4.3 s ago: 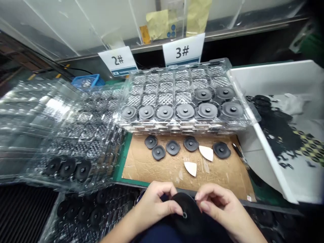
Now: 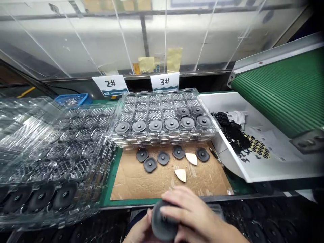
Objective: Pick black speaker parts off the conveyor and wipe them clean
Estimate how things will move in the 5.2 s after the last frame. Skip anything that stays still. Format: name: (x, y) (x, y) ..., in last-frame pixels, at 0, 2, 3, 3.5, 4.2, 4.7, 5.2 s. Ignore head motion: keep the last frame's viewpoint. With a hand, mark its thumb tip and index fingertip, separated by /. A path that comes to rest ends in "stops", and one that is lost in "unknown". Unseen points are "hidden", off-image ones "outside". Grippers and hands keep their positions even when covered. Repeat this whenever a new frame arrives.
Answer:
black oval speaker part: (165, 220) (157, 172) (156, 181) (156, 180) (158, 177) (158, 180) (158, 184)
cream wedge sponge: (181, 175) (151, 159) (149, 171) (155, 185) (156, 174) (158, 167) hidden
left hand: (153, 208)/(172, 207) (150, 174)/(159, 161) (152, 174)/(154, 161) unknown
right hand: (177, 234)/(163, 210) (160, 158)/(152, 154) (157, 172)/(148, 167) (165, 174)/(155, 177) (175, 182)/(168, 181) (161, 161)/(151, 165) (159, 164)/(148, 169)

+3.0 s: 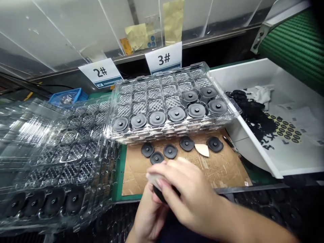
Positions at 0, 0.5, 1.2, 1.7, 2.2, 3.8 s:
black oval speaker part: (163, 192) (164, 192) (165, 192) (165, 196) (166, 200) hidden
cream wedge sponge: (154, 178) (162, 194) (163, 180) (163, 171) hidden (167, 162)
right hand: (163, 192)/(150, 185) (174, 198)/(161, 199) (185, 180)/(178, 179) (166, 178)/(154, 181) (164, 182)/(150, 187) (168, 170)/(154, 173)

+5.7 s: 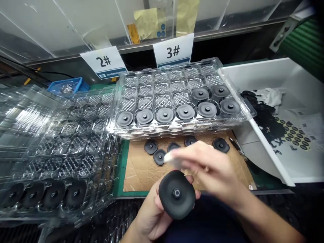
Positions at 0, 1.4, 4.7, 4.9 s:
black oval speaker part: hidden (183, 174) (182, 96) (182, 96)
cream wedge sponge: (172, 159) (192, 169) stops
right hand: (188, 167)/(174, 164) (212, 168)/(210, 181) unknown

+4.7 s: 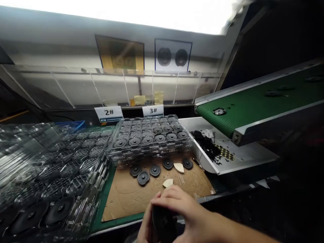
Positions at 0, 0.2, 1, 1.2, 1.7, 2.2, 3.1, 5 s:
black oval speaker part: (164, 221) (162, 201) (144, 167) (147, 167) (154, 162) (153, 163) (151, 165) (154, 170)
cream wedge sponge: (168, 183) (168, 183) (161, 169) (145, 158) (160, 165) (162, 166) (164, 166) hidden
right hand: outside/(150, 206) (159, 225)/(154, 188) (161, 167)/(159, 164) (152, 157)/(147, 156) (161, 162)/(156, 162) (158, 157)/(153, 160) (165, 161)/(162, 162) (155, 158)/(148, 160)

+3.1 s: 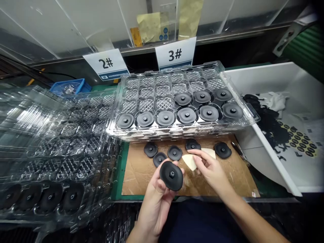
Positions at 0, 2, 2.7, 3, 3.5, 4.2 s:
black oval speaker part: (172, 175) (178, 206) (173, 181) (168, 188) (178, 197) (171, 182)
cream wedge sponge: (189, 161) hidden (198, 172) (165, 176) (181, 181) (185, 188)
left hand: (161, 177)/(167, 161) (165, 195)/(176, 182) (163, 187)/(166, 162) (164, 185)/(167, 163) (168, 193)/(179, 177) (164, 192)/(165, 165)
right hand: (193, 158)/(186, 154) (185, 200)/(166, 200) (198, 178)/(189, 163) (175, 188)/(162, 176) (187, 190)/(171, 192) (195, 195)/(184, 183)

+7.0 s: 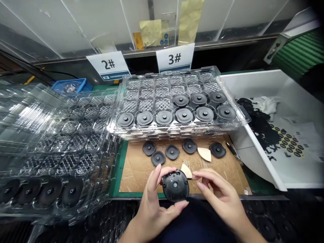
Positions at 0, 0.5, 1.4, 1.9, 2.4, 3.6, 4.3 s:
black oval speaker part: (175, 186) (182, 198) (161, 100) (163, 102) stops
black oval speaker part: hidden hidden (249, 113) (224, 140) (181, 186) (152, 180) hidden
cream wedge sponge: (186, 171) (186, 171) (186, 171) (186, 171) (186, 171) (157, 193) hidden
left hand: (177, 203)/(160, 167) (174, 202)/(180, 203) (164, 91)/(161, 93) (211, 176)/(218, 160) (177, 191)/(175, 170) (153, 183)/(153, 163) unknown
right hand: (197, 187)/(191, 178) (189, 183)/(185, 183) (246, 113)/(249, 106) unknown

